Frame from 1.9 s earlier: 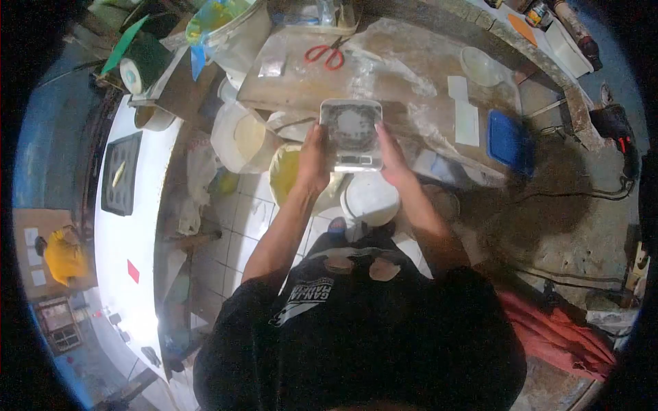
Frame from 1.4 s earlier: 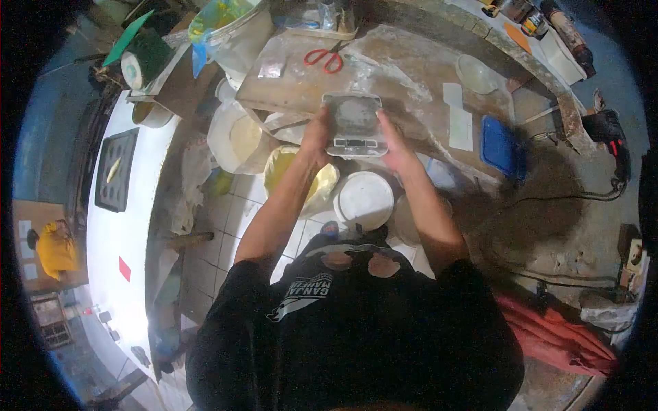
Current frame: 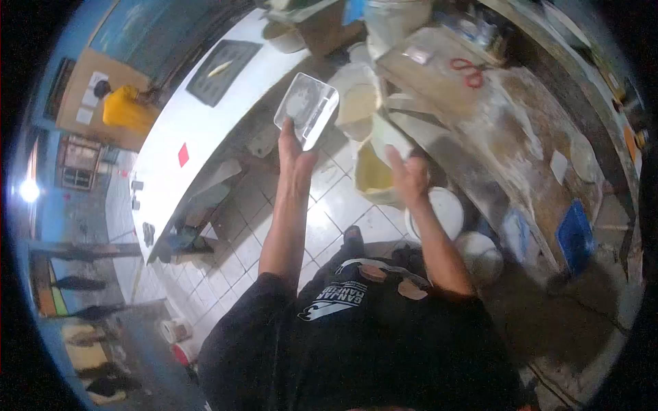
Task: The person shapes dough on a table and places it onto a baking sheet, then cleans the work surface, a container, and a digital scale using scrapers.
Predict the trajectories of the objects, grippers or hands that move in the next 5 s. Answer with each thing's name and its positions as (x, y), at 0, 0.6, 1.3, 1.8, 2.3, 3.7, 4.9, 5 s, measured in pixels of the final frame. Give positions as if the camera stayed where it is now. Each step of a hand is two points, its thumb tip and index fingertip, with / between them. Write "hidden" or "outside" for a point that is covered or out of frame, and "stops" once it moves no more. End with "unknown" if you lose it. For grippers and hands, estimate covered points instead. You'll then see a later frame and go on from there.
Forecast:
silver digital kitchen scale: (306, 109) (213, 165) (280, 138) (282, 108) (306, 90) (337, 103) (330, 111) (332, 108)
large white rectangular scraper: (389, 140) (377, 177) (512, 162) (535, 180) (479, 106) (505, 109) (509, 89) (511, 94)
left hand: (289, 118)/(302, 112) (202, 172)/(208, 170) (281, 170)/(264, 141) (267, 109)/(276, 110) (288, 90)/(296, 91) (316, 105)/(326, 104) (310, 109)/(318, 109) (311, 108)/(319, 107)
right hand: (396, 150)/(401, 153) (390, 170)/(393, 171) (515, 162)/(522, 167) (531, 183)/(542, 190) (491, 114)/(503, 119) (510, 111)/(519, 113) (514, 93)/(522, 94) (513, 95)/(520, 96)

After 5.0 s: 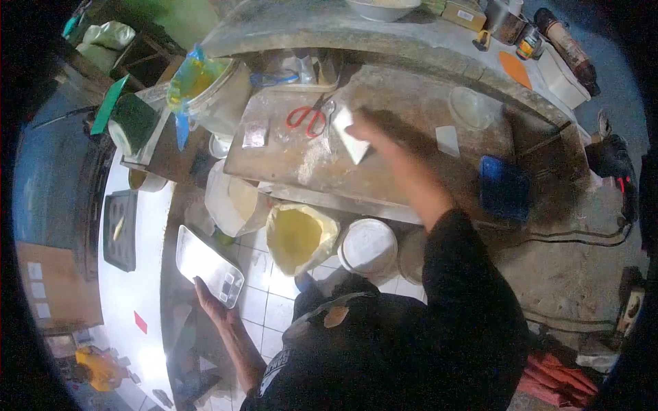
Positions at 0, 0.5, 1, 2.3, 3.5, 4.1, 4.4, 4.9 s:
silver digital kitchen scale: (210, 266) (213, 301) (215, 297) (230, 244) (407, 153) stops
large white rectangular scraper: (351, 135) (388, 84) (359, 90) (377, 148) (450, 260) (439, 260) (435, 259) (440, 255)
left hand: (194, 282)/(201, 270) (199, 309)/(205, 299) (199, 306)/(208, 293) (209, 254)/(219, 243) (404, 142)/(401, 138) (383, 145)/(378, 137) (398, 184)/(387, 171) (400, 222)/(402, 213)
right hand: (358, 124)/(366, 116) (386, 79)/(396, 73) (353, 89)/(360, 78) (371, 141)/(384, 136) (450, 259)/(455, 256) (440, 259)/(458, 247) (438, 254)/(452, 243) (443, 253)/(458, 243)

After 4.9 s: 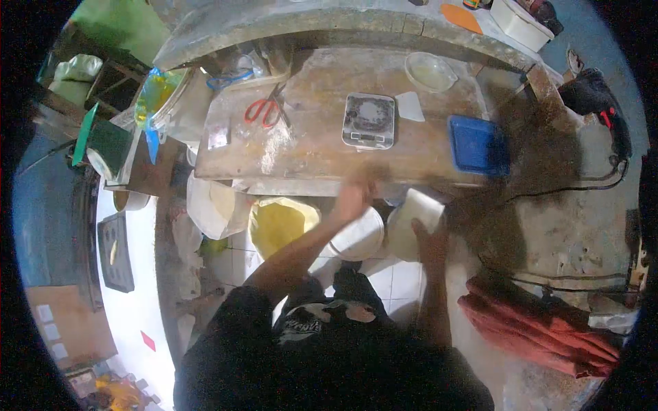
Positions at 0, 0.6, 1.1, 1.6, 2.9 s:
large white rectangular scraper: (414, 224) (411, 148) (400, 143) (367, 137) (383, 115)
left hand: (369, 195)/(369, 186) (339, 136)/(333, 126) stops
right hand: (416, 221)/(433, 208) (410, 142)/(418, 133) (395, 134)/(402, 132) (370, 129)/(382, 123) (386, 107)/(392, 103)

